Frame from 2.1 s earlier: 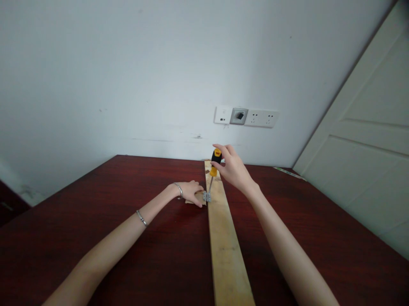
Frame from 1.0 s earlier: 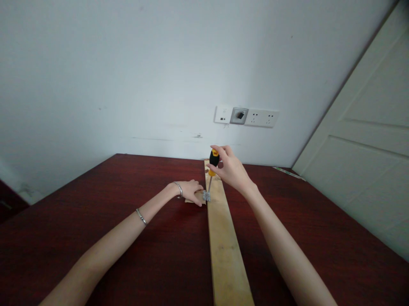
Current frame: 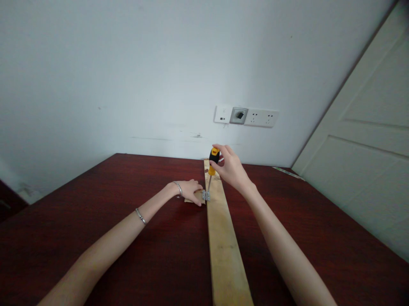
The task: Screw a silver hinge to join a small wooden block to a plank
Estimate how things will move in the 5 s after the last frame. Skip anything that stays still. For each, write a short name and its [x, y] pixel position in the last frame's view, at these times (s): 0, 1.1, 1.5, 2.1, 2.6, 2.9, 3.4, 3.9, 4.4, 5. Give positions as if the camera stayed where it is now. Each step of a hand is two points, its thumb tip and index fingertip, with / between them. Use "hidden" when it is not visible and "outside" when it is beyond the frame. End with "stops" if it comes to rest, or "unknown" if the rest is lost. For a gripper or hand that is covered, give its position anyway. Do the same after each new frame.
yellow and black screwdriver: [212, 170] [228, 178] [227, 186] [223, 193] stops
left hand: [202, 207]/[202, 192] [205, 192]/[206, 190] stops
right hand: [213, 161]/[211, 147] [224, 163]/[223, 156] [223, 172]/[220, 173] [217, 179]/[216, 180] [217, 178]/[215, 180] [216, 179]/[215, 179] stops

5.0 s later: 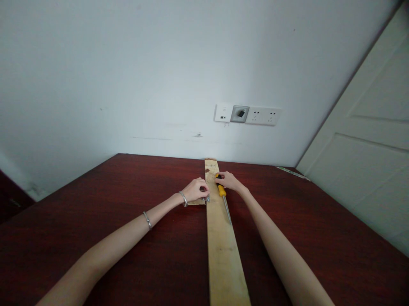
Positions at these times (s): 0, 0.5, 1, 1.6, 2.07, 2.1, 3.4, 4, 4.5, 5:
silver screw: hidden hidden hidden [205, 185] [204, 176] [205, 176] [94, 199] stops
left hand: [208, 192]/[208, 195] [207, 193]/[208, 194] [208, 193]/[207, 195] [208, 185]/[208, 185] [205, 178]/[205, 177] [205, 177]/[205, 177] [102, 196]/[103, 198] [113, 184]/[114, 175] [191, 209]/[196, 188] [202, 211]/[205, 191]

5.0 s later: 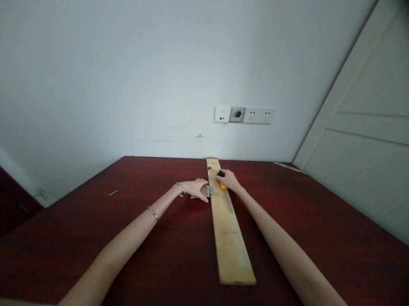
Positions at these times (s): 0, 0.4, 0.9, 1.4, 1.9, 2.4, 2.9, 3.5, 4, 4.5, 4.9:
yellow and black screwdriver: [224, 187] [225, 182] [225, 160] [218, 165] [215, 167] stops
right hand: [217, 177]/[217, 172] [217, 169]/[217, 167] [227, 148]/[231, 136] [218, 155]/[220, 141] [214, 158]/[216, 144] [214, 158]/[215, 143] [215, 160]/[213, 144] [218, 163]/[214, 144] [216, 161]/[212, 146] stops

